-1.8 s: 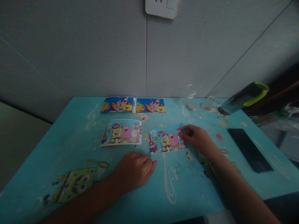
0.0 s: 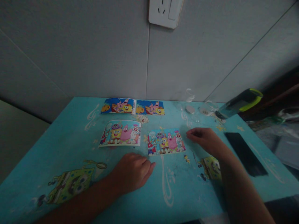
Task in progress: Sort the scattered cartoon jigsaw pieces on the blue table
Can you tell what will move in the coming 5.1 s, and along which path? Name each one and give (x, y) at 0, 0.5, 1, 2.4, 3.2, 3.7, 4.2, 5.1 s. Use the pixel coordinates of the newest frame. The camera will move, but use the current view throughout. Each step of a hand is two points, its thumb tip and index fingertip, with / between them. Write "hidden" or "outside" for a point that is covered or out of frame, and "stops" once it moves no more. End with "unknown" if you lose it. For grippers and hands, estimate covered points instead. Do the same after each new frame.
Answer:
left hand: (153, 165)/(144, 171) (153, 164)/(144, 171) (153, 165)/(144, 171) (153, 165)/(144, 172) (153, 165)/(144, 172) (153, 165)/(144, 171) (153, 165)/(144, 171) (149, 156)/(155, 151)
right hand: (188, 136)/(187, 136) (183, 142)/(182, 143) (184, 143)/(184, 146) (181, 144)/(180, 143) (181, 142)/(181, 144) (179, 142)/(181, 143) (181, 141)/(183, 143) (190, 164)/(186, 157)

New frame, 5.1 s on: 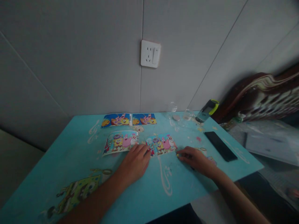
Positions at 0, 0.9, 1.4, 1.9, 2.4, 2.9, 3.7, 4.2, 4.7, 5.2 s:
assembled light-blue SpongeBob jigsaw puzzle: (161, 146) (161, 146) (161, 146) (161, 146) (161, 146) (160, 145) (148, 137) stops
light-blue SpongeBob reference picture card: (121, 142) (121, 142) (121, 142) (121, 142) (121, 142) (121, 142) (108, 141) (115, 139) stops
left hand: (148, 158)/(152, 153) (155, 162)/(155, 153) (156, 163)/(155, 152) (154, 162)/(155, 153) (153, 161)/(155, 153) (152, 170)/(153, 152) (111, 146)/(116, 143) (117, 149)/(122, 143) (117, 149)/(121, 142) (116, 149)/(120, 141)
right hand: (181, 159)/(177, 155) (161, 145)/(161, 146) (158, 144)/(158, 144) (157, 144)/(157, 143) (162, 155)/(155, 149) (163, 157)/(158, 144) (141, 146)/(142, 135) (143, 144)/(142, 134) (143, 141)/(141, 133) (142, 141)/(140, 134)

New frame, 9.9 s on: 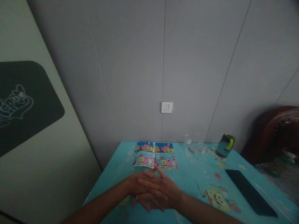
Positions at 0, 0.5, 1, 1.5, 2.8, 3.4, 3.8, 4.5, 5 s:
left hand: (152, 207)/(162, 210) (162, 177)/(165, 171) (162, 169)/(169, 160) unknown

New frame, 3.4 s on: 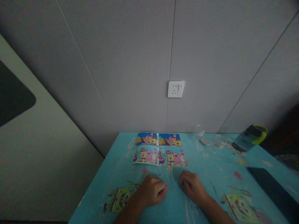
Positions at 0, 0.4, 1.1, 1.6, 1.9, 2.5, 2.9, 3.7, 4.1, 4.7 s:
assembled light-blue SpongeBob jigsaw puzzle: (173, 157) (173, 157) (173, 157) (173, 157) (172, 158) (174, 169) stops
left hand: (165, 188)/(159, 193) (165, 188)/(160, 193) (164, 187)/(160, 193) (168, 178)/(167, 182) (171, 166)/(174, 157) (168, 170)/(170, 162) (168, 171)/(168, 162) (170, 169)/(172, 162) (166, 162)/(166, 156) (164, 164)/(166, 158)
right hand: (184, 180)/(181, 187) (184, 181)/(181, 187) (184, 182)/(181, 188) (181, 171)/(174, 168) (175, 165)/(171, 157) (183, 167)/(180, 160) stops

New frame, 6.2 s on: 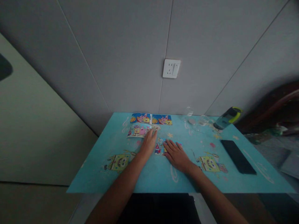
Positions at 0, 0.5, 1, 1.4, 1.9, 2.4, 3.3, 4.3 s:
left hand: (155, 138)/(159, 133) (158, 157)/(163, 151) (158, 154)/(162, 148) (159, 155)/(161, 149) (162, 149)/(161, 149) (170, 148)/(172, 142) stops

